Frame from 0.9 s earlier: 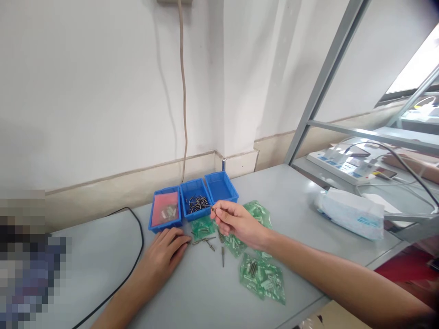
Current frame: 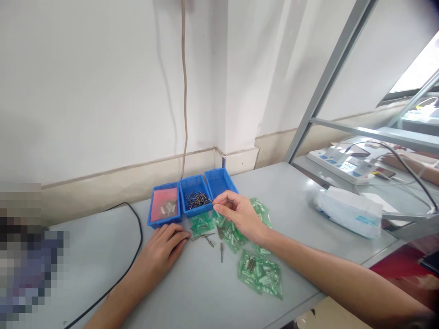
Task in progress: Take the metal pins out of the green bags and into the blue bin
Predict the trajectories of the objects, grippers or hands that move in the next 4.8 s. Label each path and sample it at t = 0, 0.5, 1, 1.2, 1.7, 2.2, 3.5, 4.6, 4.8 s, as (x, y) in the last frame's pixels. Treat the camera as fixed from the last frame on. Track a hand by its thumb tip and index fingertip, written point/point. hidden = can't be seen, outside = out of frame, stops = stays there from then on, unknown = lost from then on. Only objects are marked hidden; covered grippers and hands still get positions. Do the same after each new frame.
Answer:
thin metal pin: (213, 203) (220, 194) (218, 195) (217, 194) (218, 195) (215, 200) (219, 196) (214, 203) (216, 200)
right hand: (214, 205)/(216, 206) (221, 194)/(220, 200) (220, 195)/(219, 201) (220, 195)/(219, 201) (220, 197)/(221, 202) (217, 202)/(221, 205) (221, 195)/(224, 206) (216, 201)/(214, 201) (218, 198)/(215, 200)

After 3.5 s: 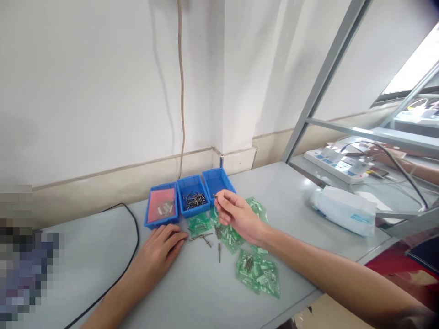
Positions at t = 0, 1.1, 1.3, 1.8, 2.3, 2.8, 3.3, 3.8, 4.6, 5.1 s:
right hand: (218, 195)/(222, 206) (214, 201)/(212, 202) (215, 198)/(213, 200) (213, 204)/(212, 200) (217, 203)/(212, 206) (212, 216)/(203, 201) (205, 233)/(200, 232) (203, 259)/(199, 255) (204, 254)/(196, 250) (203, 255)/(192, 247)

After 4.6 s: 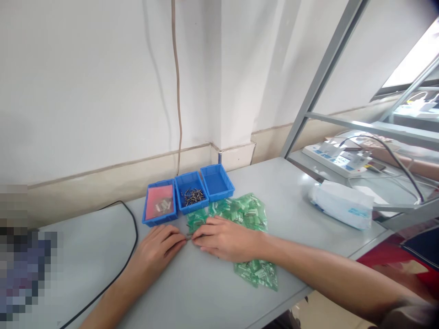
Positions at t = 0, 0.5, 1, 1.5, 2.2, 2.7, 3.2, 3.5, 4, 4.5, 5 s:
right hand: (202, 250)/(194, 246) (201, 251)/(191, 243) (200, 253)/(194, 249) (200, 252)/(195, 247) (203, 243)/(201, 245) (202, 245)/(202, 245) (209, 239)/(202, 247) (210, 236)/(203, 246) (207, 223)/(202, 227) (207, 218)/(201, 221) (209, 216)/(203, 218)

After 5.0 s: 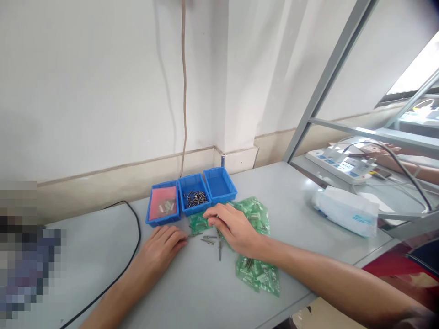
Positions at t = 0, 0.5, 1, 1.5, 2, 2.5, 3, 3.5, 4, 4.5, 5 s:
left hand: (183, 242)/(186, 241) (182, 239)/(177, 238) (184, 239)/(176, 245) (185, 239)/(176, 245) (184, 238)/(175, 244) (184, 239)/(174, 244) (183, 239)/(173, 245) (183, 240)/(174, 247) (180, 240)/(175, 244) (180, 239)/(179, 238) (178, 238)/(182, 235)
right hand: (212, 217)/(205, 220) (212, 215)/(207, 218) (212, 215)/(207, 219) (213, 212)/(207, 216) (215, 211)/(208, 215) (214, 211)/(208, 214) (216, 210)/(208, 212) stops

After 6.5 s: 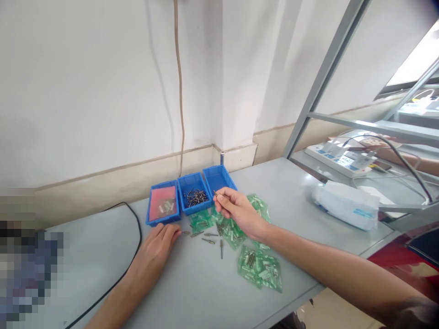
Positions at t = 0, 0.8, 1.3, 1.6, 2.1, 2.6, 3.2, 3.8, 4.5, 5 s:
left hand: (179, 236)/(180, 233) (180, 237)/(174, 242) (181, 236)/(179, 238) (181, 235)/(178, 237) (181, 236)/(176, 240) (181, 238)/(177, 239) (180, 235)/(175, 241) (182, 236)/(179, 238) (181, 235)/(180, 234) (179, 235)/(180, 234)
right hand: (217, 193)/(217, 201) (217, 193)/(216, 202) (215, 195)/(214, 202) (214, 198)/(215, 202) (213, 199)/(214, 203) (214, 199)/(214, 201) (215, 198)/(214, 202) (214, 203)/(216, 204) (215, 202)/(218, 203) (218, 196)/(218, 205)

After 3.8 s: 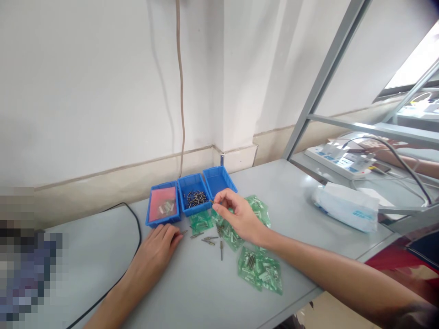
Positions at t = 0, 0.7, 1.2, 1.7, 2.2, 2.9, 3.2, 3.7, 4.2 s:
thin metal pin: (214, 202) (215, 201) (215, 198) (215, 197) (221, 191) (221, 196) (213, 201) (206, 218) (203, 228)
right hand: (214, 204)/(216, 205) (215, 203)/(218, 204) (218, 198)/(217, 206) (218, 197)/(217, 206) (220, 193)/(222, 198) (216, 199)/(218, 203) (213, 203)/(214, 207) (207, 216)/(211, 220) (202, 228)/(205, 232)

